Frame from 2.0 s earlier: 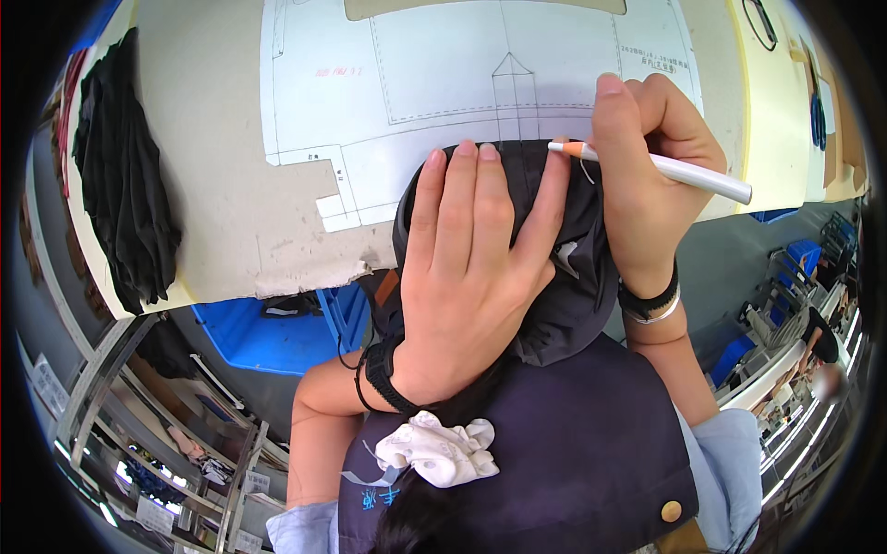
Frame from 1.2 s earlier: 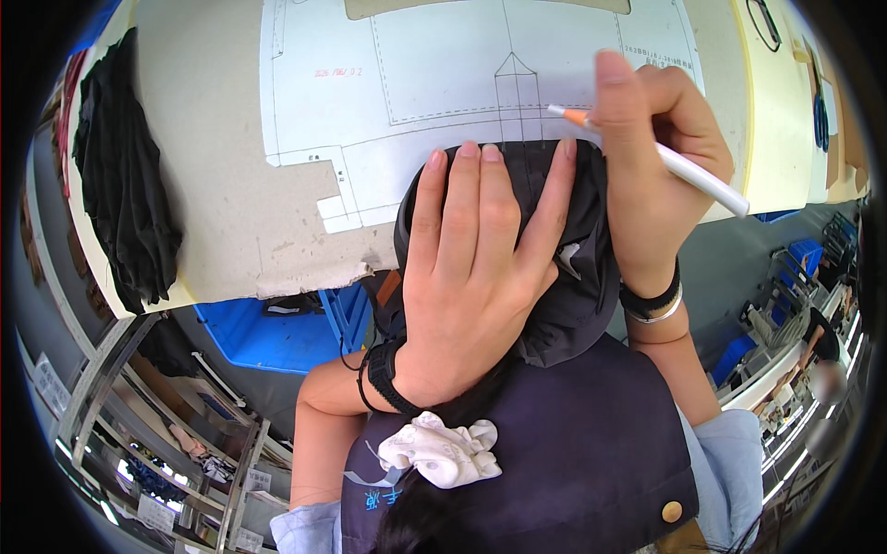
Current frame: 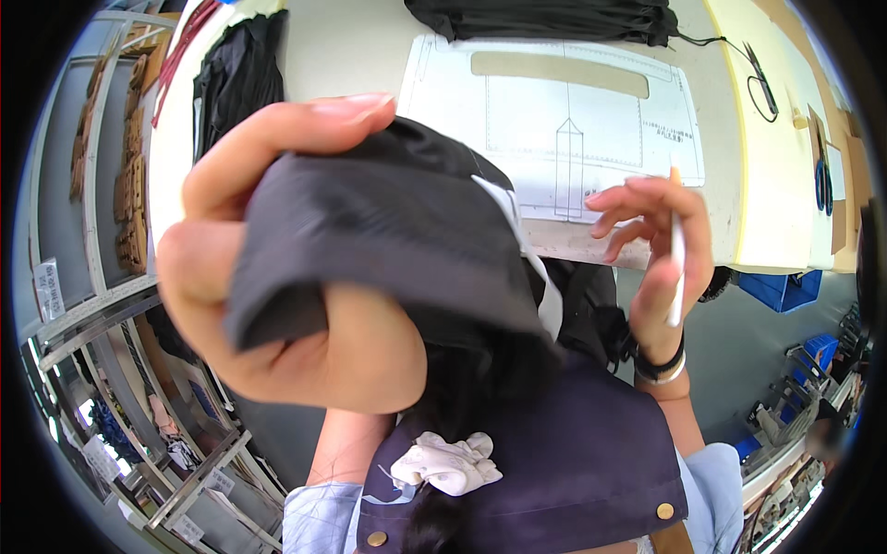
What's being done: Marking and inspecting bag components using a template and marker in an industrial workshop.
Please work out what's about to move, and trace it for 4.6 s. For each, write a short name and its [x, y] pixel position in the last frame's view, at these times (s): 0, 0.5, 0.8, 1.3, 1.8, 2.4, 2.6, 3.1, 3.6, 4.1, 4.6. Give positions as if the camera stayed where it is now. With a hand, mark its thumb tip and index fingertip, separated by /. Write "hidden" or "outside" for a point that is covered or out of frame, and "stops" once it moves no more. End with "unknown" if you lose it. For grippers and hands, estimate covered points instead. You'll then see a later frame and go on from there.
white marking pencil: [678, 247] [593, 231] [577, 214] [665, 173] [718, 218] [752, 263] [764, 272] [681, 244] [645, 230] [630, 201] [631, 196]
black fabric bag lining: [402, 242] [305, 313] [349, 306] [485, 197] [587, 160] [606, 187] [618, 195] [566, 293] [550, 281] [550, 258] [548, 251]
left hand: [320, 216]/[318, 141] [191, 360]/[123, 305] [254, 347]/[148, 351] [331, 439]/[299, 318] [552, 204]/[631, 139] [505, 204]/[632, 138] [489, 162]/[546, 111] [530, 236]/[535, 229] [521, 218]/[504, 221] [526, 191]/[514, 177] [558, 279]/[580, 199]
right hand: [659, 272]/[635, 181] [499, 256]/[548, 155] [513, 214]/[529, 153] [605, 157]/[643, 130] [609, 196]/[692, 157] [667, 213]/[710, 209] [706, 207]/[733, 205] [622, 233]/[627, 211] [586, 224]/[607, 214] [586, 198]/[609, 190] [588, 202]/[607, 196]

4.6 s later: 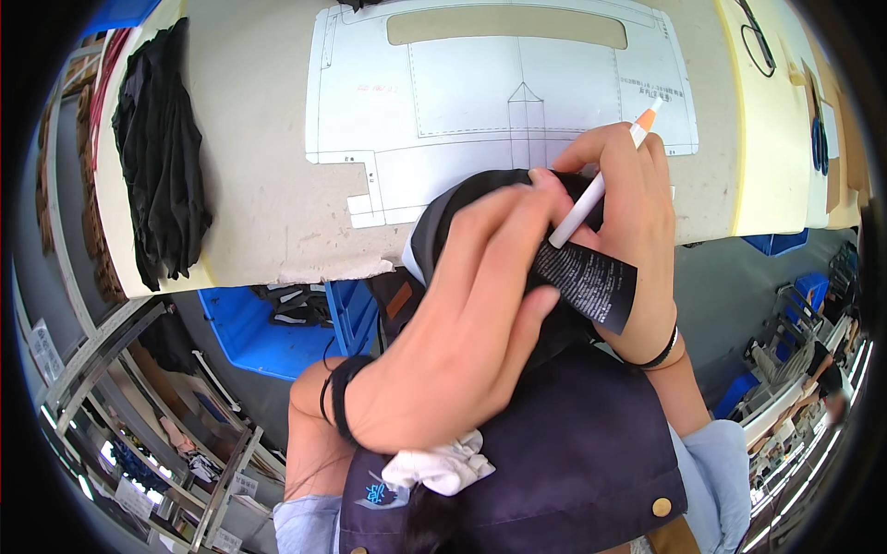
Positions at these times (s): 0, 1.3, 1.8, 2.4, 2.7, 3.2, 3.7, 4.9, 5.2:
white marking pencil: [607, 175] [626, 182] [626, 186] [627, 186] [626, 187] [626, 188] [723, 224] [600, 174] [655, 166]
left hand: [520, 291]/[540, 194] [574, 279]/[556, 186] [571, 277]/[556, 186] [565, 276]/[558, 188] [539, 273]/[558, 190] [533, 266]/[567, 189] [530, 268]/[570, 188] [535, 277]/[535, 219] [533, 265]/[561, 185]
right hand: [554, 183]/[577, 177] [586, 175]/[584, 144] [589, 175]/[584, 149] [591, 174]/[586, 150] [590, 175]/[587, 149] [586, 177]/[584, 152] [743, 223]/[683, 186] [524, 131]/[557, 173] [614, 97]/[614, 129]

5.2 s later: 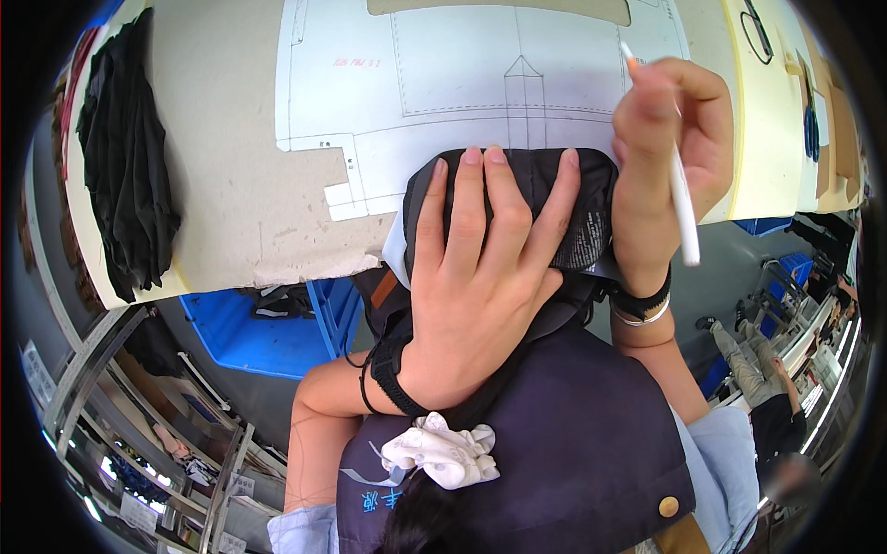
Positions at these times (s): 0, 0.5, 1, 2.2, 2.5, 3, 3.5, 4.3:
white marking pencil: [672, 152] [641, 153] [636, 150] [713, 139] [674, 176] [723, 147] hidden hidden
black fabric bag lining: [507, 242] [506, 244] [503, 243] [498, 291] [312, 85] [440, 106] hidden outside
left hand: [528, 253]/[561, 168] [524, 255]/[561, 170] [527, 262]/[547, 187] [450, 251]/[402, 276] [115, 166]/[105, 141] [128, 194]/[106, 171] unknown
right hand: [632, 76]/[625, 110] [568, 88]/[597, 152] [556, 89]/[585, 148] [724, 114]/[707, 74] [560, 219]/[607, 92] [657, 112]/[685, 120] unknown

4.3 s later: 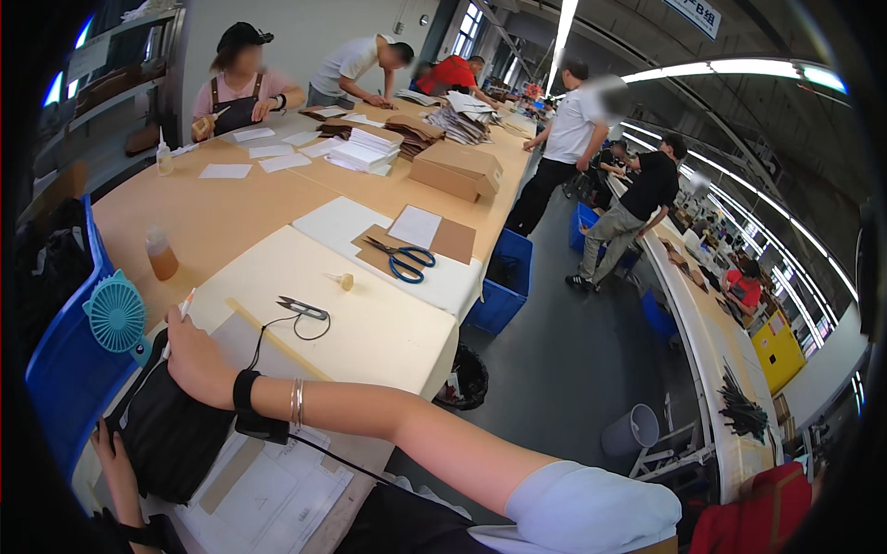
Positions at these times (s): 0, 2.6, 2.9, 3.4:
white marking pencil: [177, 321] [330, 410] [329, 416] hidden
right hand: [178, 352]/[174, 328] [307, 425]/[298, 415] [304, 435]/[296, 424] outside

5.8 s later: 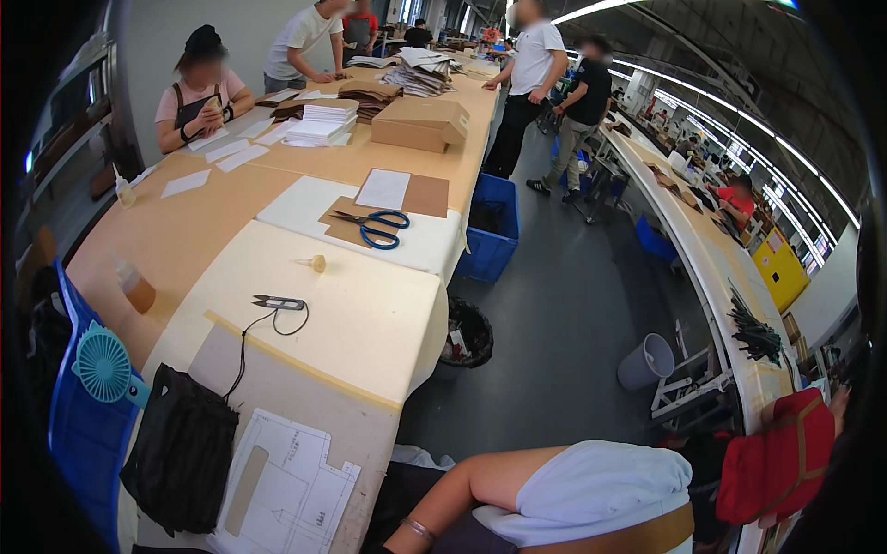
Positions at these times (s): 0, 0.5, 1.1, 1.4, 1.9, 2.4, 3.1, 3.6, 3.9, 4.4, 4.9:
white marking pencil: hidden [254, 536] [287, 514] [293, 503] [300, 457] [304, 507] [309, 482] [311, 483] [315, 460] [297, 454] [291, 484]
black fabric bag lining: hidden [191, 553] outside [260, 551] [258, 532] [258, 545] [272, 552] [288, 553] [276, 551] outside outside
left hand: outside outside outside outside/[227, 550] outside [318, 549]/[271, 527] [289, 545]/[259, 546] outside/[259, 548] outside/[262, 552] outside outside/[255, 549]
right hand: outside outside [273, 536]/[252, 528] [282, 527]/[262, 519] [284, 480]/[261, 463] [299, 552]/[268, 519] [292, 520]/[276, 503] [301, 512]/[280, 506] [304, 491]/[278, 479] [303, 495]/[283, 486] [291, 520]/[271, 513]

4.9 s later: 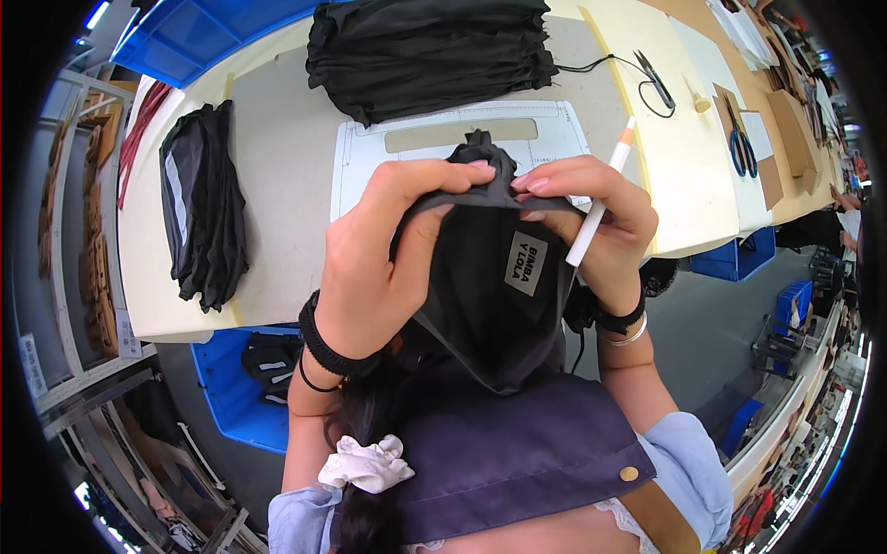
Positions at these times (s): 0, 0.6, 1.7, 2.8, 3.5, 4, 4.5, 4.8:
white marking pencil: [603, 194] [570, 264] [535, 244] [527, 217] [543, 210] [556, 204] [559, 201] [572, 214]
black fabric bag lining: [488, 270] [490, 320] [479, 311] [460, 277] [468, 278] stops
left hand: [434, 209]/[457, 186] [450, 304]/[454, 295] [436, 269]/[433, 257] [476, 295]/[477, 236] [496, 279]/[471, 226] [505, 284]/[492, 223] [514, 283]/[494, 222] [506, 282]/[498, 223]
right hand: [524, 210]/[531, 182] [524, 282]/[526, 268] [488, 265]/[495, 241] [482, 223]/[503, 224] [501, 222]/[507, 213] [507, 215]/[516, 197] [510, 212]/[520, 196] [567, 198]/[553, 230]

